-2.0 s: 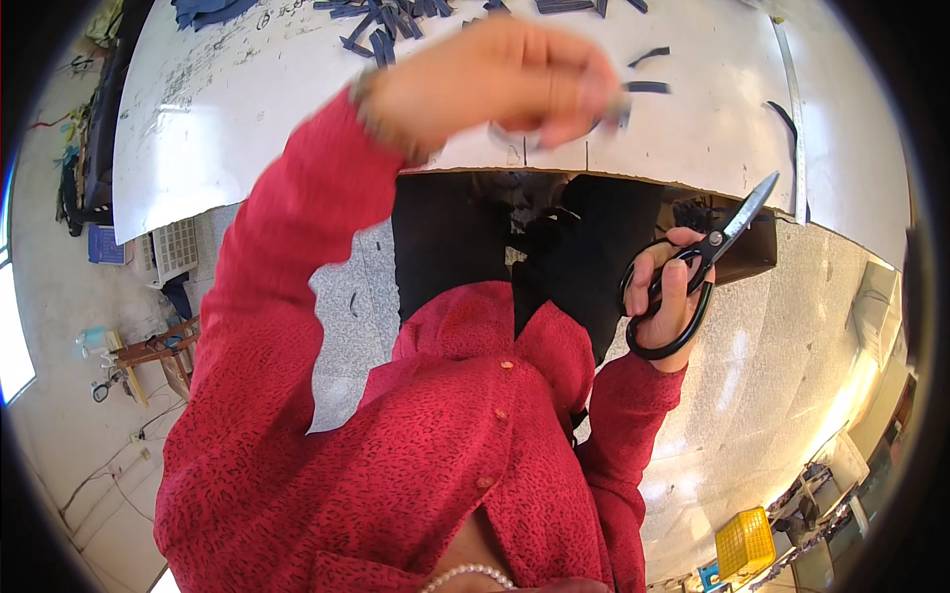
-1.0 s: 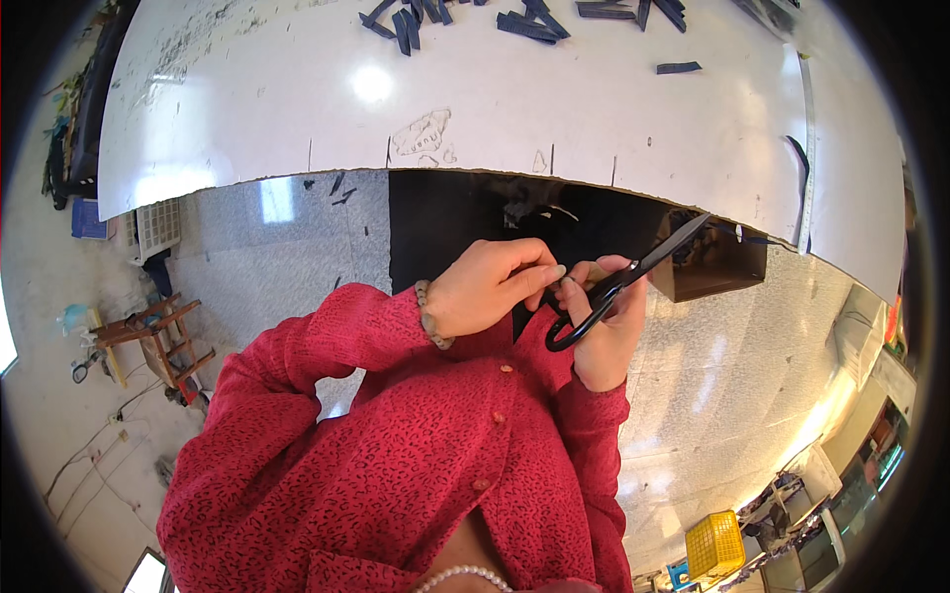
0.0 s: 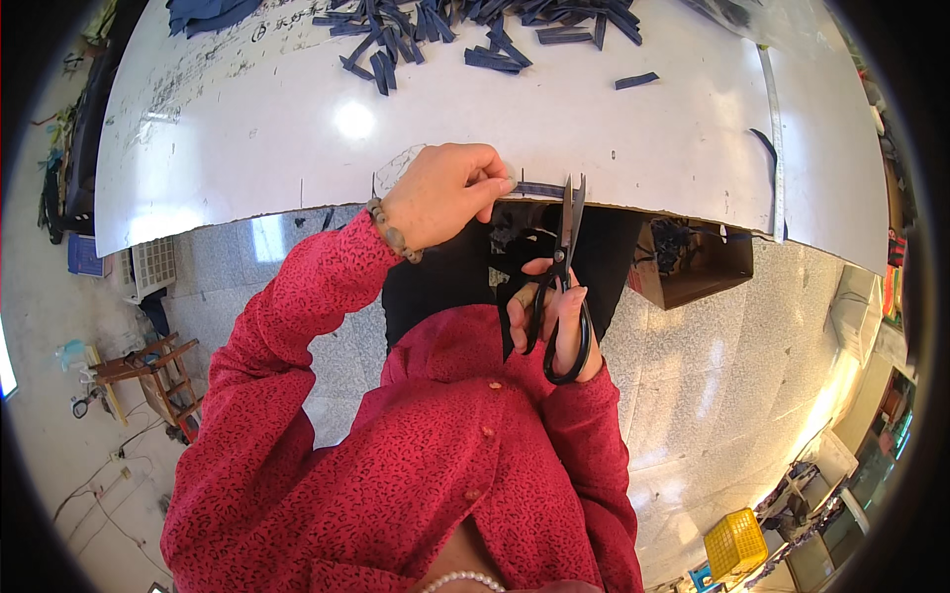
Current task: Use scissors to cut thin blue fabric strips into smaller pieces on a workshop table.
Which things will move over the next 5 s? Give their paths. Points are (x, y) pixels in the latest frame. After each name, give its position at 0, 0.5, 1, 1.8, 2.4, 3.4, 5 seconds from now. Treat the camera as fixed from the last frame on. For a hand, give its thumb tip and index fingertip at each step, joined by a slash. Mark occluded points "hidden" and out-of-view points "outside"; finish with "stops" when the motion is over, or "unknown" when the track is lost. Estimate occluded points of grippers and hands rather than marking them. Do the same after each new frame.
black-handled scissors: (564, 264) (540, 278) (536, 260) (613, 231) (572, 264) (533, 270) (633, 228)
thin blue fabric strip: (531, 188) (529, 191) (519, 188) (538, 240) (532, 190) (521, 192) (549, 241)
left hand: (505, 185)/(500, 191) (506, 184)/(501, 193) (507, 185)/(500, 197) (522, 243)/(518, 251) (500, 186)/(493, 195) (505, 187)/(500, 196) (542, 236)/(537, 245)
right hand: (578, 284)/(530, 269) (541, 308)/(516, 293) (522, 276)/(513, 275) (550, 251)/(582, 224) (539, 285)/(546, 270) (512, 292)/(511, 290) (573, 240)/(605, 216)

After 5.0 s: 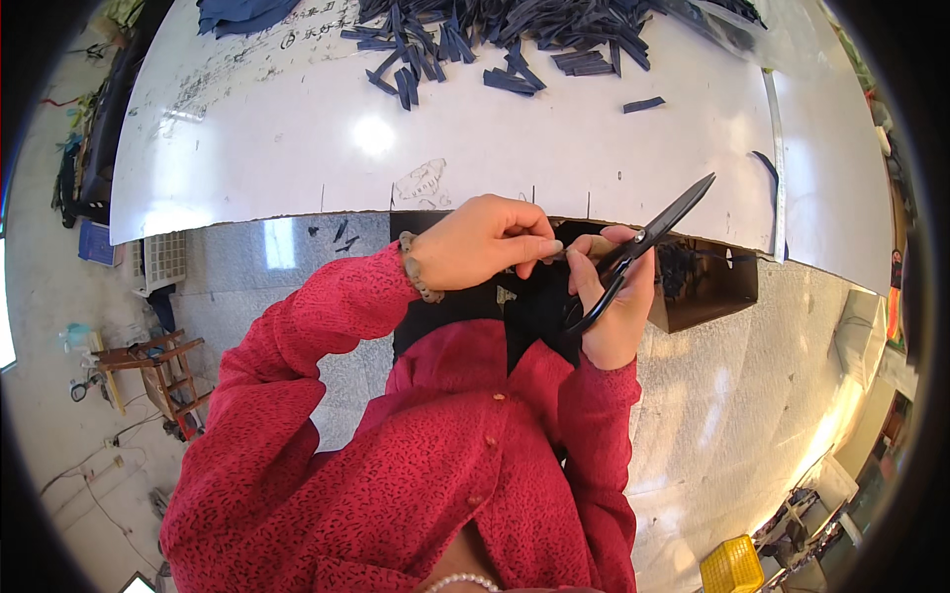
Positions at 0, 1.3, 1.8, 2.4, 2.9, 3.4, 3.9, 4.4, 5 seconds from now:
black-handled scissors: (635, 246) (552, 304) (543, 280) (580, 275) (639, 247) (629, 233) (567, 282) (543, 304) (540, 271)
thin blue fabric strip: (555, 256) (536, 211) (532, 211) (537, 208) (583, 245) (543, 205) (547, 207) (542, 207) (532, 202)
short blue fabric piece: hidden hidden hidden (558, 199) (593, 108) stops
left hand: (548, 251)/(544, 260) (511, 204)/(503, 207) (510, 206)/(507, 208) (528, 207)/(524, 213) (568, 236)/(569, 243) (517, 207)/(513, 212) stops
right hand: (578, 256)/(609, 234) (545, 331)/(531, 314) (531, 298)/(522, 299) (567, 302)/(555, 292) (600, 253)/(606, 240) (594, 232)/(602, 226) (553, 289)/(540, 300) (539, 325)/(522, 320) (528, 282)/(519, 291)

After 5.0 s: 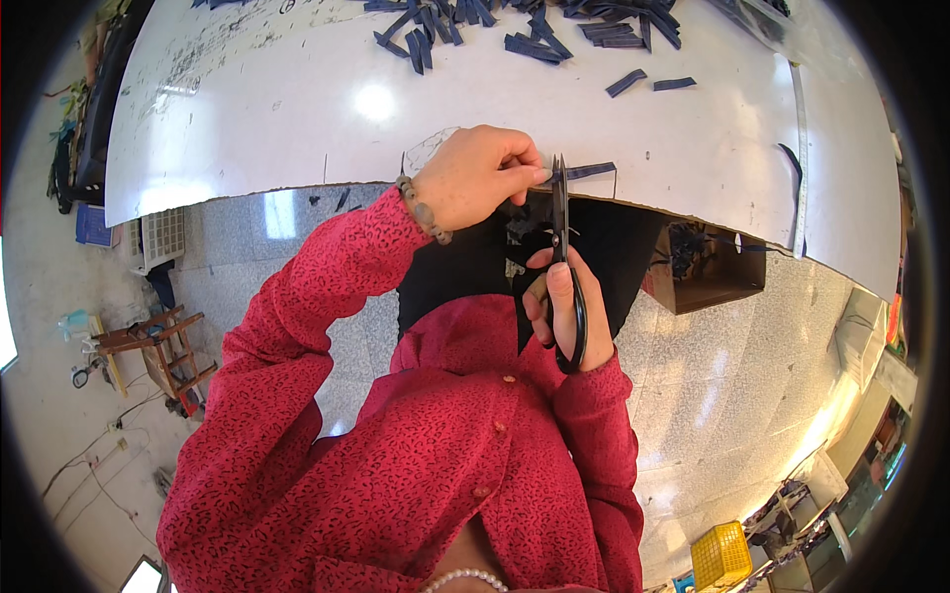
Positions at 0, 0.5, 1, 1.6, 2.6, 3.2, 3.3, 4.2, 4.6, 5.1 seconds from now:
black-handled scissors: (561, 249) (635, 236) (636, 209) (678, 218) (586, 263) (564, 279) (563, 274) (608, 257) (690, 268) (704, 278)
thin blue fabric strip: (554, 175) (568, 201) (583, 202) (582, 204) (569, 181) (566, 180) (565, 180) hidden hidden hidden
left hand: (539, 175)/(531, 180) (553, 190)/(548, 195) (565, 199)/(565, 204) (549, 198)/(547, 200) (543, 177)/(536, 179) (542, 175)/(536, 179) (542, 175)/(537, 178) (524, 199)/(527, 206) (617, 168)/(648, 126) (623, 25)/outside
right hand: (550, 261)/(536, 269) (604, 242)/(596, 234) (614, 219)/(600, 204) (619, 215)/(651, 196) (583, 267)/(556, 270) (552, 301)/(537, 290) (550, 293)/(537, 285) (618, 288)/(577, 266) (708, 291)/(652, 263) (722, 297)/(672, 269)

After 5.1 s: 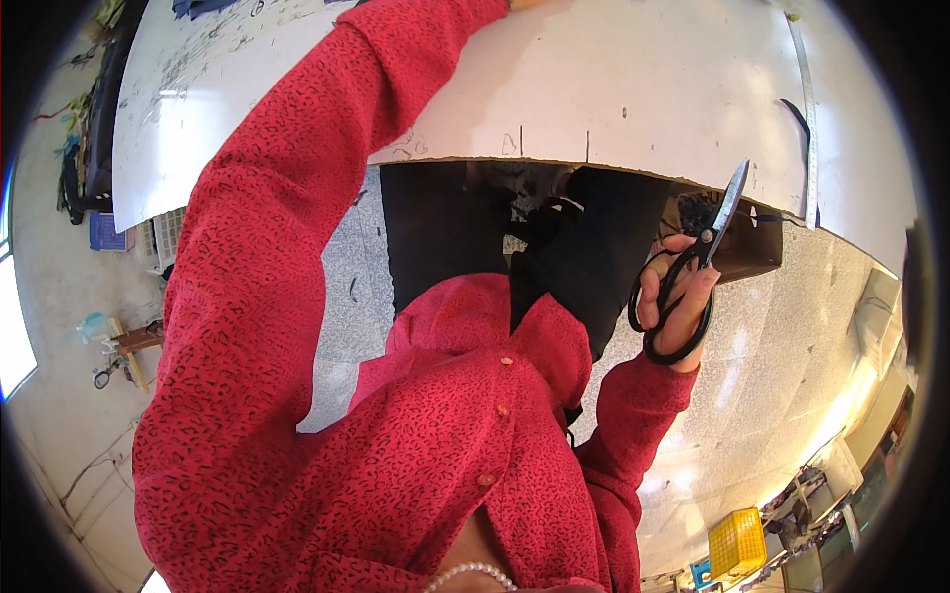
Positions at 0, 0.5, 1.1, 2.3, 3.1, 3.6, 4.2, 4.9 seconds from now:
black-handled scissors: (701, 249) (715, 250) (731, 218) (737, 108) (717, 92) stops
long blue fabric strip: (805, 126) (805, 126) (805, 126) (808, 138) (554, 296) (414, 284) (426, 268) (494, 275)
left hand: outside outside (539, 66)/(550, 4) (770, 112)/(766, 99) (495, 261)/(490, 266) (291, 201)/(295, 210) (308, 227)/(329, 221) (445, 237)/(441, 254)
right hand: (721, 271)/(667, 240) (728, 268)/(680, 240) (703, 227)/(737, 208) (708, 116)/(720, 106) (569, 322)/(577, 311) (471, 329)/(485, 319) (450, 324)/(461, 319) (541, 300)/(547, 305)

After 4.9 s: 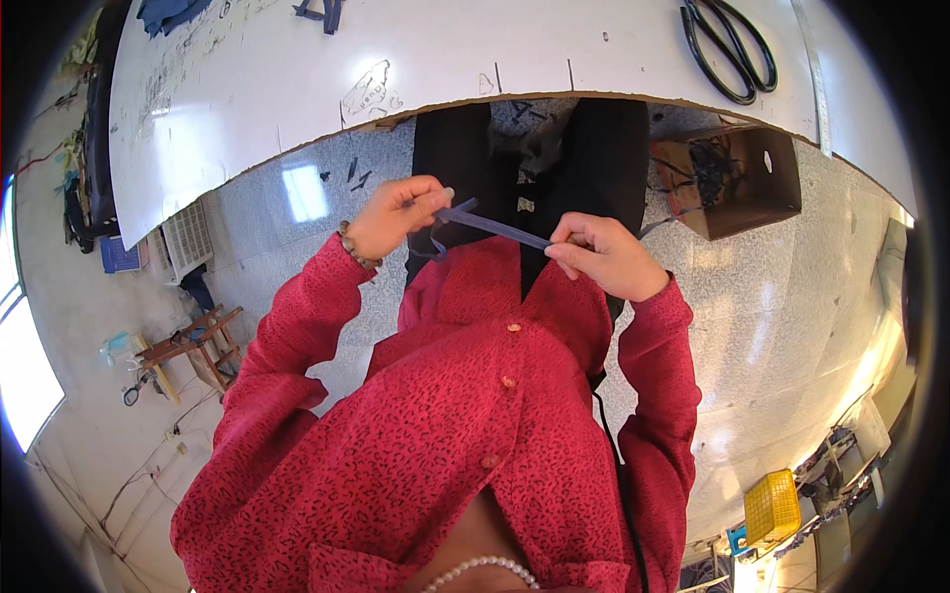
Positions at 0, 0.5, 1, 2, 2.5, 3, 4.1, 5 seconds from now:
long blue fabric strip: (497, 228) (439, 214) (443, 204) (500, 192) (511, 200) (569, 189) (590, 142) (589, 188)
left hand: (443, 195)/(440, 214) (322, 199)/(320, 208) (307, 208)/(313, 218) (395, 206)/(391, 203) (486, 204)/(486, 197) (554, 169)/(581, 207) (562, 139)/(577, 139) (574, 184)/(580, 197)
right hand: (551, 251)/(558, 257) (562, 236)/(571, 241) (595, 221)/(601, 228) (654, 209)/(660, 195) (547, 201)/(535, 181) (612, 154)/(603, 136) (610, 166)/(617, 141) (610, 183)/(609, 197)

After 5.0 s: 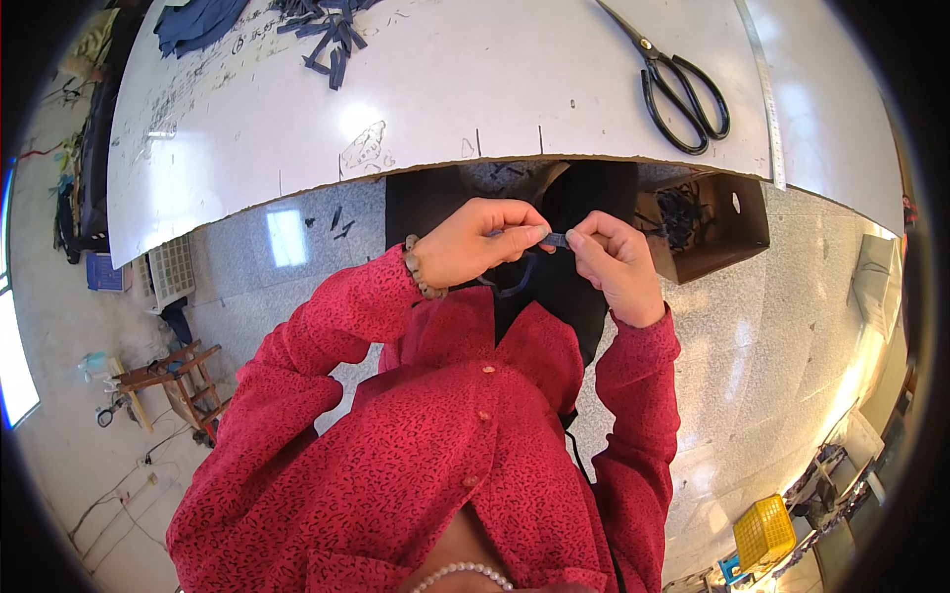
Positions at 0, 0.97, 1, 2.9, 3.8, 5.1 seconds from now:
black-handled scissors: (662, 67) (662, 67) (662, 67) (662, 67) (662, 67) (642, 284)
long blue fabric strip: (554, 240) (433, 241) (432, 242) (440, 240) (549, 265) (565, 210)
left hand: (542, 237)/(548, 249) (301, 229)/(300, 233) (297, 230)/(295, 234) (301, 232)/(301, 241) (529, 275)/(537, 288) (531, 204)/(545, 219)
right hand: (574, 235)/(573, 247) (563, 266)/(567, 272) (562, 266)/(566, 272) unknown

